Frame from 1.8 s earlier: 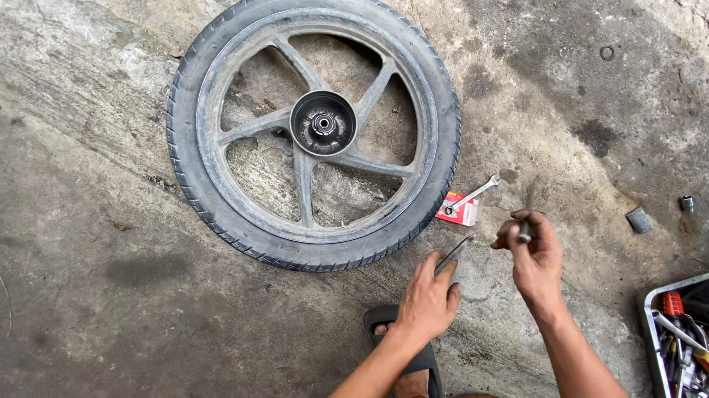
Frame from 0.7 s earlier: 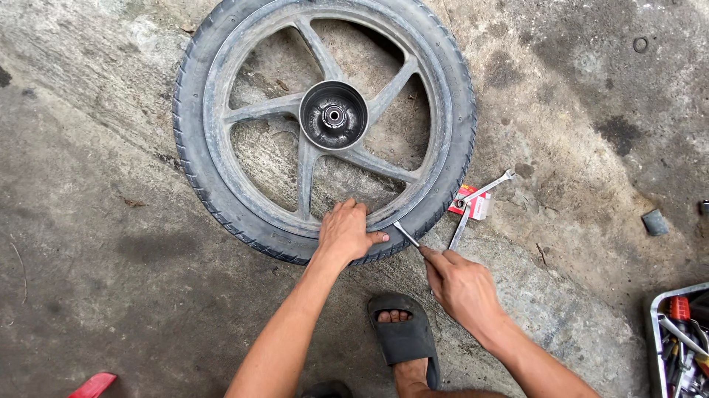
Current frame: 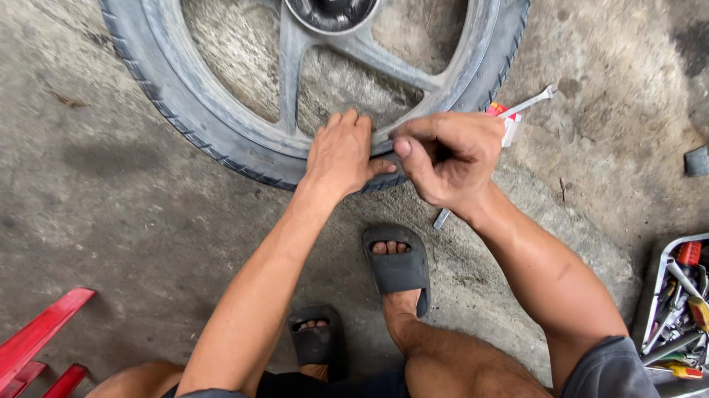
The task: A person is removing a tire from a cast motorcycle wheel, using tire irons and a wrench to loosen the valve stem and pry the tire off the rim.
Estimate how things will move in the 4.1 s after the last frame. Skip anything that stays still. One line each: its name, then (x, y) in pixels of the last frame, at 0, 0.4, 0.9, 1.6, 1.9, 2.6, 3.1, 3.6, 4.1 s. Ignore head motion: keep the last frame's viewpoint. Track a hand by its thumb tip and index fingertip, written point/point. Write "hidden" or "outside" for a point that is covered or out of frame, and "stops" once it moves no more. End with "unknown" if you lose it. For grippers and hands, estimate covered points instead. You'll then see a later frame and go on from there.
motorcycle wheel with tire: (325, 13) outside outside outside stops
round curved tire iron: (397, 142) (395, 135) (394, 130) (378, 99) (363, 109) (362, 112) (363, 108) stops
flat steel tire iron: (445, 216) (445, 216) (445, 216) (483, 182) (486, 202) (502, 142) (488, 101) (501, 141) hidden
left hand: (395, 176)/(366, 144) (403, 168)/(376, 125) (386, 92)/(382, 90) (400, 81)/(369, 62) (377, 91)/(370, 84) (377, 95)/(368, 95) (382, 89)/(372, 84) (386, 87)/(374, 82) (372, 89)/(361, 82)
right hand: (391, 142)/(390, 147) (296, 71)/(341, 93) (264, 30)/(317, 35) (461, 216)/(460, 223) (496, 234)/(488, 223) (513, 181)/(510, 165) (464, 123)/(475, 117) (517, 172)/(515, 167) (402, 144)/(443, 154)

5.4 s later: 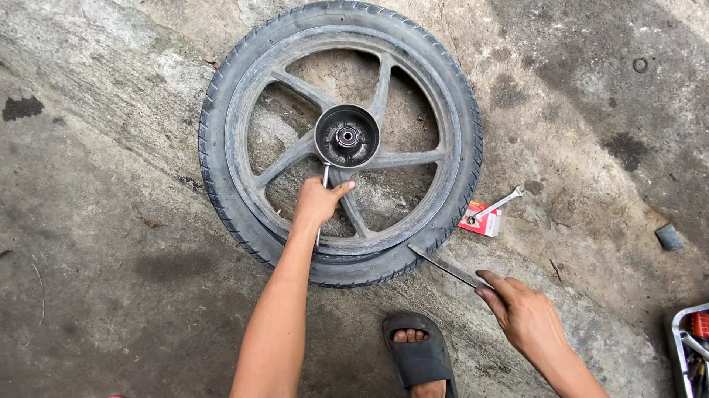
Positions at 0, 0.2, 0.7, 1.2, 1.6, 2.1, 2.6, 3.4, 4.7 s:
round curved tire iron: (322, 201) (323, 204) (319, 202) (283, 187) (306, 210) (313, 204) (328, 200) hidden (210, 150)
flat steel tire iron: (450, 270) (439, 272) (452, 281) (464, 291) (443, 281) (421, 278) (439, 260) (466, 234) (402, 219)
left hand: (354, 188)/(340, 196) (358, 192)/(334, 195) (352, 194)/(330, 200) (357, 188)/(339, 190) (357, 185)/(330, 188) (355, 189)/(334, 192) (341, 186)/(331, 188) (349, 193)/(321, 173) (384, 281)/(390, 227)
right hand: (478, 300)/(478, 284) (459, 312)/(455, 290) (362, 192)/(398, 204) (472, 291)/(500, 301) (469, 322)/(463, 296) (431, 296)/(436, 288) (334, 207)/(349, 207) (497, 249)/(493, 239) (317, 185)/(354, 189)

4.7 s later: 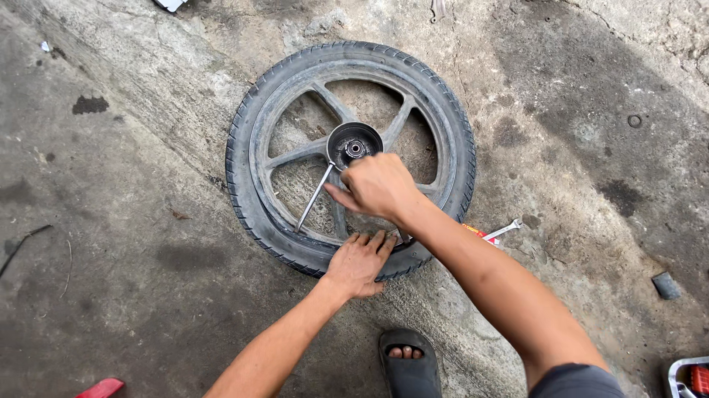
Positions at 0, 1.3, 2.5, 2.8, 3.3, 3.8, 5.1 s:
motorcycle wheel with tire: (354, 149) (337, 139) (350, 149) (347, 152) (347, 150) (349, 147) (340, 139)
flat steel tire iron: (402, 229) (423, 247) (428, 266) (416, 261) (397, 251) (440, 256) (413, 258)
left hand: (382, 292)/(393, 243) (370, 278)/(368, 228) (357, 296)/(372, 243) (355, 293)/(369, 247) (290, 278)/(315, 238) (367, 292)/(379, 239) (287, 266)/(313, 231)
right hand: (332, 190)/(363, 199) (441, 271)/(438, 264) (442, 296)/(446, 277) (380, 206)/(399, 206) (422, 260)/(435, 254) (459, 282)/(458, 264) (441, 278)/(439, 268)

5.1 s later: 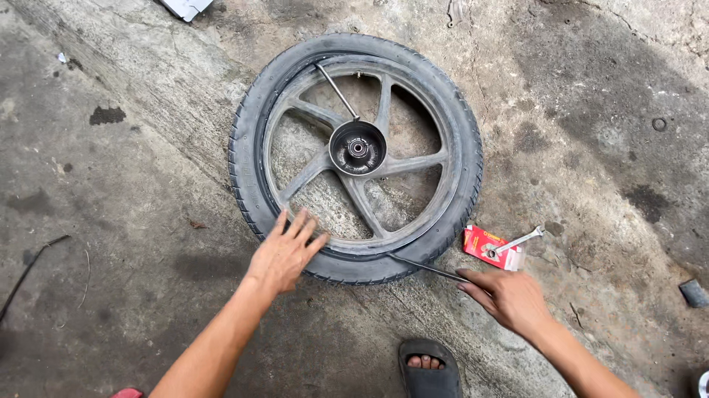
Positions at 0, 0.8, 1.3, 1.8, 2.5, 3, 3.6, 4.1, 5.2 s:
flat steel tire iron: (434, 270) (413, 208) (429, 285) (392, 292) (391, 225) (422, 280) (426, 236) (400, 262) (436, 270)
left hand: (307, 281)/(332, 245) (364, 297)/(379, 248) (312, 300)/(346, 245) (341, 304)/(364, 248) (337, 296)/(359, 250) (341, 302)/(362, 252) (342, 303)/(365, 251) (341, 300)/(364, 250) (363, 298)/(381, 240)
right hand: (465, 291)/(462, 280) (387, 154)/(408, 170) (458, 321)/(457, 296) (409, 323)/(410, 304) (387, 192)/(407, 193) (443, 315)/(437, 299) (414, 242)/(442, 238) (404, 282)/(407, 280) (456, 306)/(452, 283)

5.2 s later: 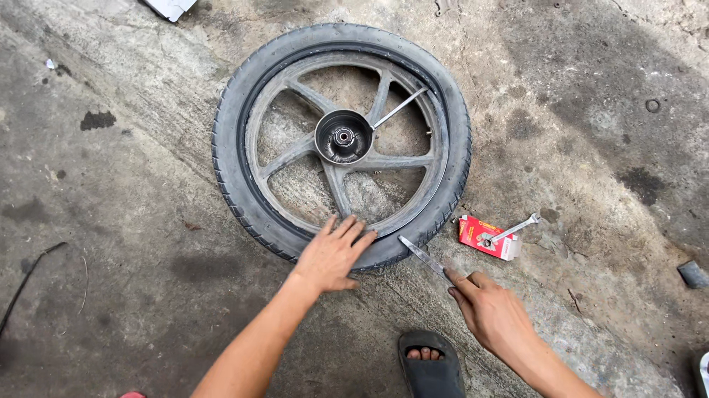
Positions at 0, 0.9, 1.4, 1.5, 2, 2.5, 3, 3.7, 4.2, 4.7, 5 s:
motorcycle wheel with tire: (343, 138) (342, 139) (348, 143) (347, 143) (349, 144) (346, 149) (357, 147) stops
round curved tire iron: (399, 107) (399, 107) (399, 107) (399, 107) (399, 107) (399, 107) (399, 107) (399, 107) (399, 107) (435, 127) (423, 142)
flat steel tire iron: (431, 262) (402, 199) (426, 264) (417, 273) (414, 270) (394, 217) (442, 274) (418, 217) (514, 249) hidden hidden
left hand: (359, 292)/(375, 234) (367, 282)/(374, 231) (360, 297)/(362, 234) (359, 296)/(363, 234) (359, 296)/(366, 235) (342, 291)/(353, 242) (367, 298)/(389, 243) (377, 297)/(398, 250) (374, 293)/(382, 243) (438, 274)/(409, 224) (434, 272)/(410, 225)
right hand: (451, 297)/(447, 274) (380, 142)/(400, 158) (463, 302)/(453, 276) (453, 315)/(442, 289) (426, 284)/(428, 276) (384, 170)/(411, 183) (468, 307)/(468, 284) (390, 159)/(418, 170) (527, 170)/(528, 201) (427, 172)/(434, 145) (438, 155)/(434, 146)

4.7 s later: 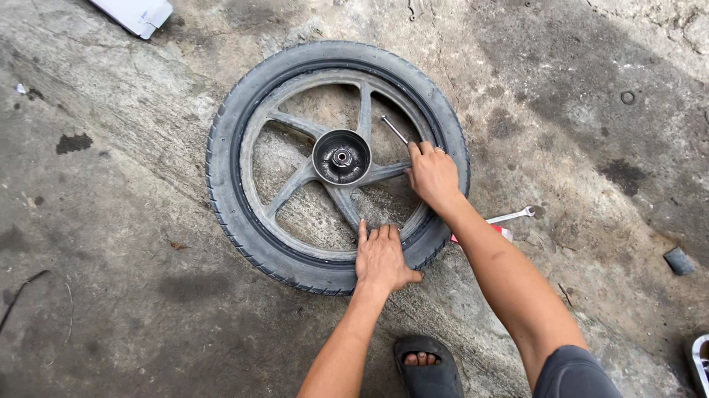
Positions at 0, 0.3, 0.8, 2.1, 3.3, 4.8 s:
round curved tire iron: (404, 139) (395, 154) (390, 220) hidden (546, 277) (546, 277)
left hand: (425, 282)/(394, 233) (421, 279)/(394, 233) (383, 305)/(374, 249) (385, 306)/(372, 249) (340, 289)/(345, 267) (337, 275)/(339, 270)
right hand: (408, 179)/(413, 152) (418, 161)/(414, 152) (438, 219)/(426, 214) (401, 298)/(384, 249) (383, 306)/(375, 265) (387, 224)/(382, 246)

